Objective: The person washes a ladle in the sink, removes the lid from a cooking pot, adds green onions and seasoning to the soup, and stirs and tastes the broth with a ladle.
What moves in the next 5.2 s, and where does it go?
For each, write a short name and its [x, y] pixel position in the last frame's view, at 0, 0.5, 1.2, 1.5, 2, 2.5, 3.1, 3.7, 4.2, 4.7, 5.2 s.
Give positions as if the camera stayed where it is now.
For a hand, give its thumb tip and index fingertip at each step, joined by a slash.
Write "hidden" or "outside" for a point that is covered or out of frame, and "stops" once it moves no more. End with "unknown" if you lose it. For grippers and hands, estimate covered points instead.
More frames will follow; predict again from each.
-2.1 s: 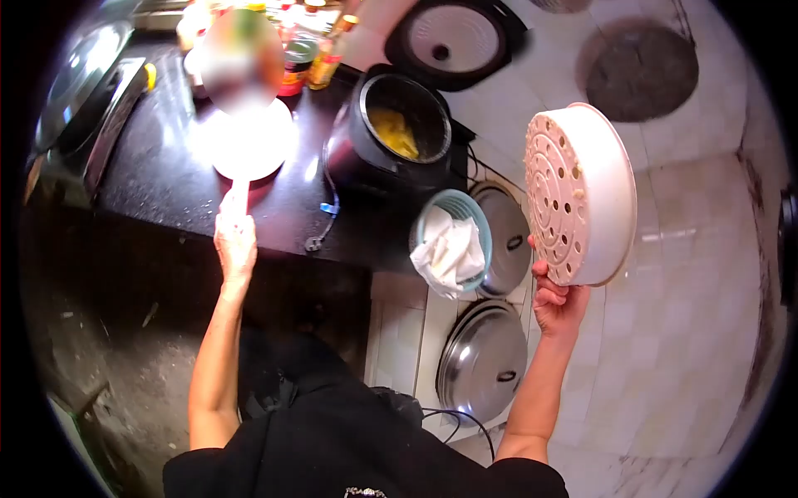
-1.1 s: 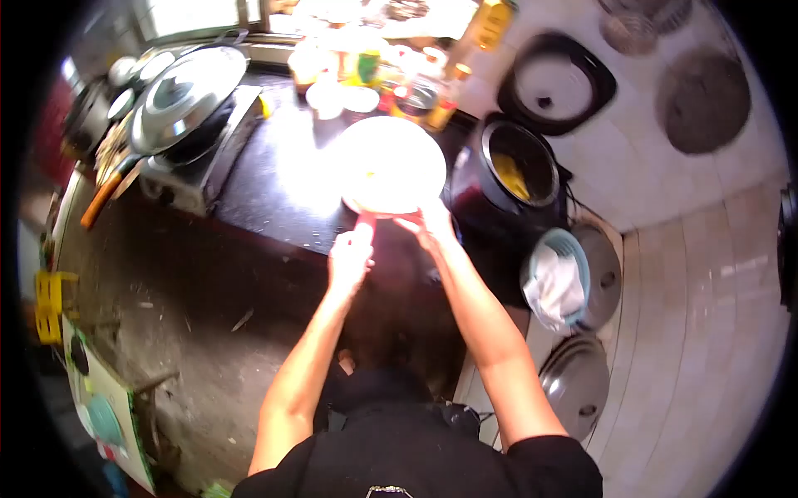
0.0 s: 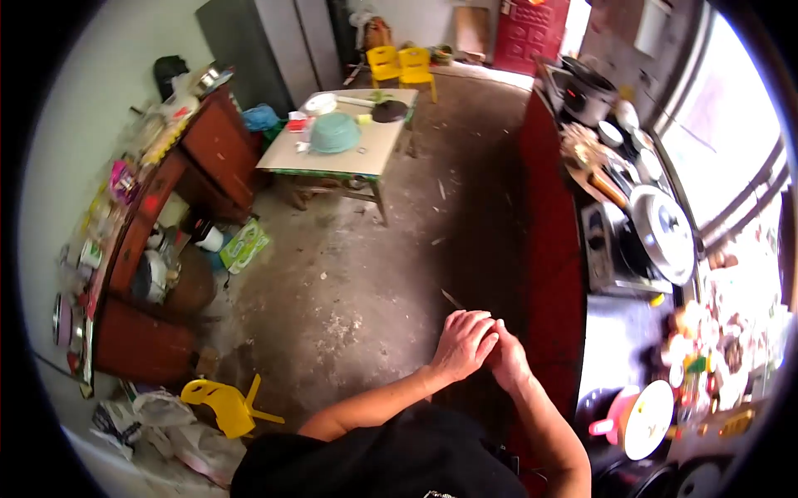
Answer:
left hand: [496, 335]/[490, 326] [428, 222]/[430, 228] [400, 125]/[402, 134] [440, 82]/[440, 83] [491, 70]/[494, 70] [524, 68]/[524, 71] [557, 72]/[557, 74] [576, 66]/[577, 69] stops
right hand: [502, 321]/[478, 327] [423, 206]/[407, 234] [441, 98]/[438, 103] [454, 77]/[450, 75] [497, 61]/[493, 60] [525, 68]/[523, 71] [577, 109]/[575, 109] [607, 94]/[607, 97] [607, 90]/[606, 93] [604, 117]/[604, 120] [600, 129]/[600, 132]

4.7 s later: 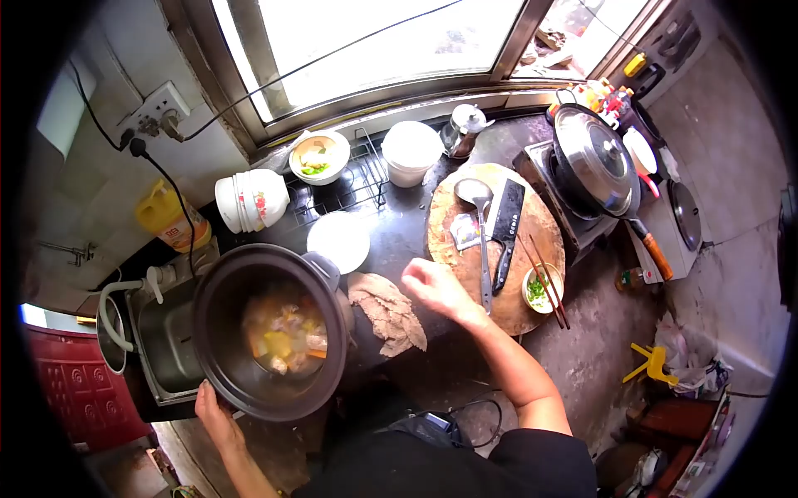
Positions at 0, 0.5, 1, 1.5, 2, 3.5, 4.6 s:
metal ladle: [481, 234] [481, 234] [483, 220] [195, 383] [150, 415] [259, 367] [264, 386]
left hand: [202, 382]/[213, 376] [203, 384]/[213, 378] [194, 409]/[205, 404] [195, 442]/[211, 422] [140, 413]/[148, 413] [219, 433]/[216, 431] unknown
right hand: [405, 278]/[407, 277] [437, 281]/[432, 277] [481, 245]/[487, 243] [231, 449]/[231, 438] [183, 473]/[164, 455] [298, 422]/[279, 411] [292, 423]/[282, 419]

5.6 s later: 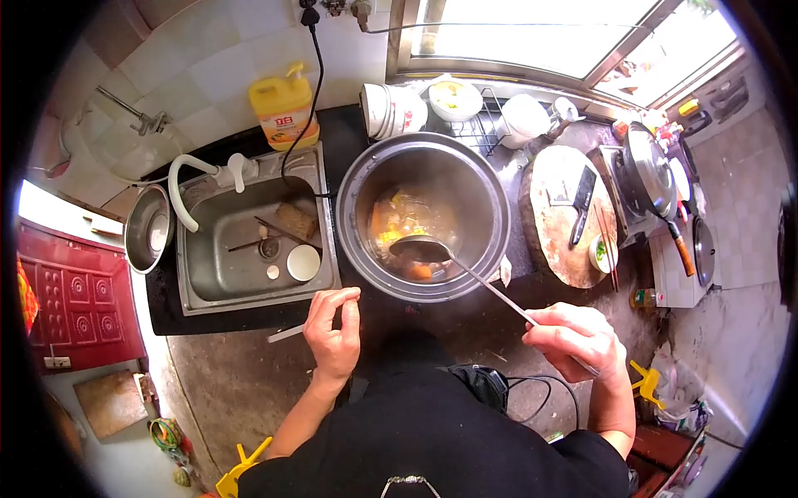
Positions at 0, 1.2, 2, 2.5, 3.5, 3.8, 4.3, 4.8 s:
metal ladle: [486, 286] [481, 236] [490, 235] [470, 209] [489, 215] [492, 218] [489, 217] [490, 211]
left hand: [350, 300]/[353, 293] [346, 314]/[349, 308] [351, 318]/[355, 310] [354, 317]/[355, 310] [367, 326]/[369, 319] [369, 327]/[372, 318] [364, 335]/[366, 328] [366, 335]/[367, 328]
right hand: [538, 348]/[531, 333] [511, 252]/[507, 247] [528, 246]/[521, 245] [509, 250]/[503, 239] [531, 214]/[522, 216] [522, 240]/[516, 232] [513, 191]/[511, 206] [538, 190]/[529, 198]

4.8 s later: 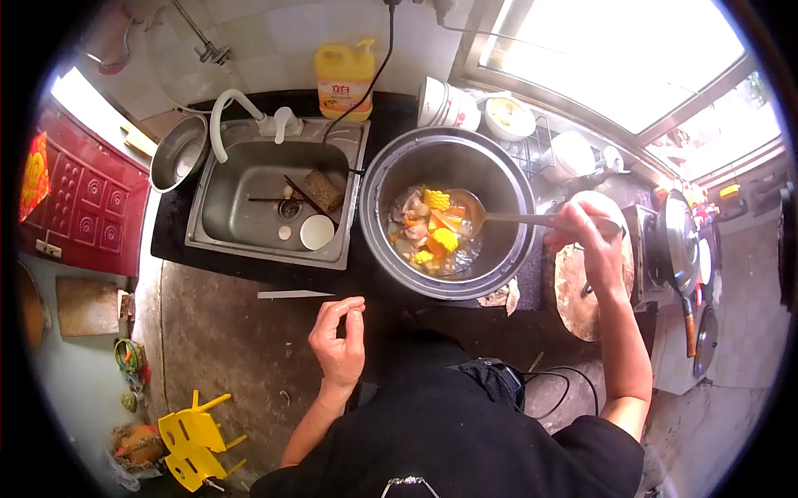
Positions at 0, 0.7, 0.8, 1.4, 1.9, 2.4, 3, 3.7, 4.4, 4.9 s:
metal ladle: [517, 219] [476, 220] [471, 222] [503, 214] [453, 261] [487, 249] [479, 274] [501, 232] [555, 256] [606, 255]
left hand: [354, 309]/[358, 303] [351, 313]/[354, 305] [352, 314]/[355, 306] [366, 313]/[369, 305] [364, 315]/[367, 307] [366, 309]/[369, 303] [361, 311]/[365, 305] [369, 317]/[375, 311] [380, 333]/[389, 327] [509, 360]/[519, 356]
right hand: [570, 210]/[558, 218] [524, 273]/[505, 262] [518, 274]/[499, 264] [563, 283]/[539, 270] [513, 302]/[500, 297] [571, 330]/[550, 317] [542, 333]/[520, 323] [539, 287]/[528, 274] [579, 336]/[582, 327] [628, 328]/[629, 323]

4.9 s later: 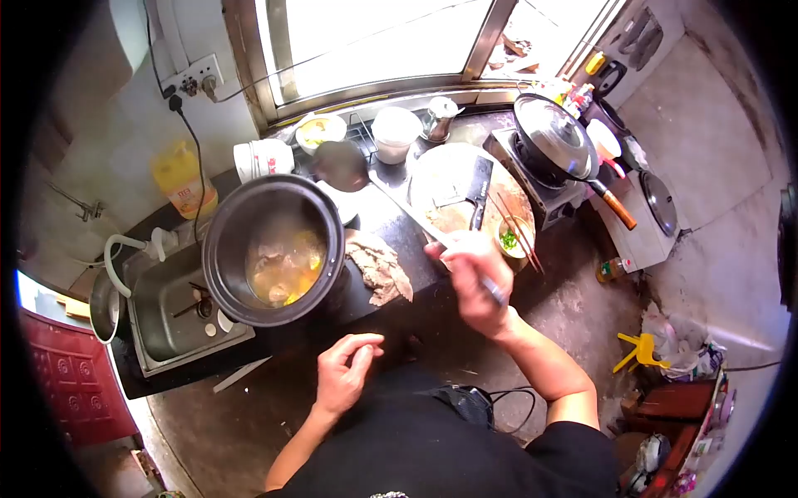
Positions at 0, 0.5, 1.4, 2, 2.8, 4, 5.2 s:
metal ladle: [401, 205] [470, 178] [457, 191] stops
small yellow-rimmed bowl: [514, 238] [514, 238] [514, 238] [516, 238] [270, 283] [229, 246] [239, 241]
pair of brown chopsticks: [517, 233] [517, 233] [514, 228] [569, 229] [363, 243] [351, 230] [312, 303]
chopped green onions: [509, 239] [509, 239] [509, 239] [512, 241] [276, 274] [290, 276] [290, 276]
left hand: [368, 347]/[379, 339] [470, 250]/[474, 252] [480, 260]/[472, 248] [511, 249]/[504, 234] [272, 316]/[238, 279] [228, 272]/[219, 230] [217, 261]/[225, 242]
right hand: [455, 259]/[449, 255] [480, 200]/[486, 194] [534, 239]/[521, 233] [576, 228]/[570, 225] [356, 254]/[344, 249] [348, 232]/[344, 226] [450, 211]/[457, 207]

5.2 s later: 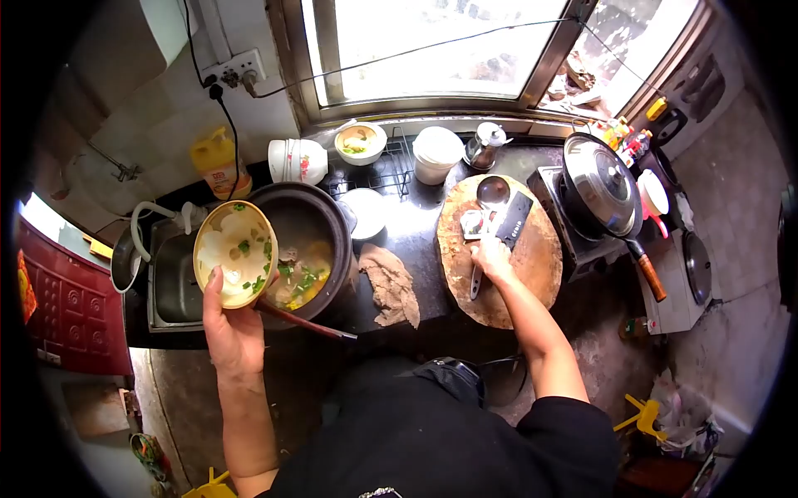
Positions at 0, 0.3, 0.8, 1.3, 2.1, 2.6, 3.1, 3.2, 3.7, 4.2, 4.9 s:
metal ladle: [485, 230] [491, 223] [460, 185] [279, 274] [310, 262] [300, 237] [246, 264] [255, 245] [298, 230] [311, 236] [288, 263]
small yellow-rimmed bowl: [236, 254] [221, 270] [191, 286] [181, 304] [188, 299] [212, 288] [220, 288] [234, 284] [221, 268] [228, 247] [198, 277]
pair of brown chopsticks: [299, 321] [287, 333] [251, 339] [223, 352] [223, 349] [225, 340] [227, 341] [232, 337] [221, 318] [200, 242] [226, 333]
left hand: [211, 270]/[226, 249] [200, 286]/[214, 264] [181, 304]/[182, 283] [172, 318]/[172, 299] [181, 326]/[181, 296] [205, 306]/[202, 281] [207, 304]/[213, 277] [214, 300]/[219, 274] [213, 285]/[206, 253] [226, 263]/[229, 225] [193, 298]/[188, 271]
right hand: [475, 247]/[484, 243] [489, 232]/[491, 227] [532, 212]/[499, 197] [298, 264]/[302, 268] [353, 232]/[345, 240] [372, 188]/[355, 201] [319, 269]/[307, 261] [332, 246]/[319, 239] [355, 232]/[342, 226] [347, 250]/[339, 240] [320, 265]/[310, 260]

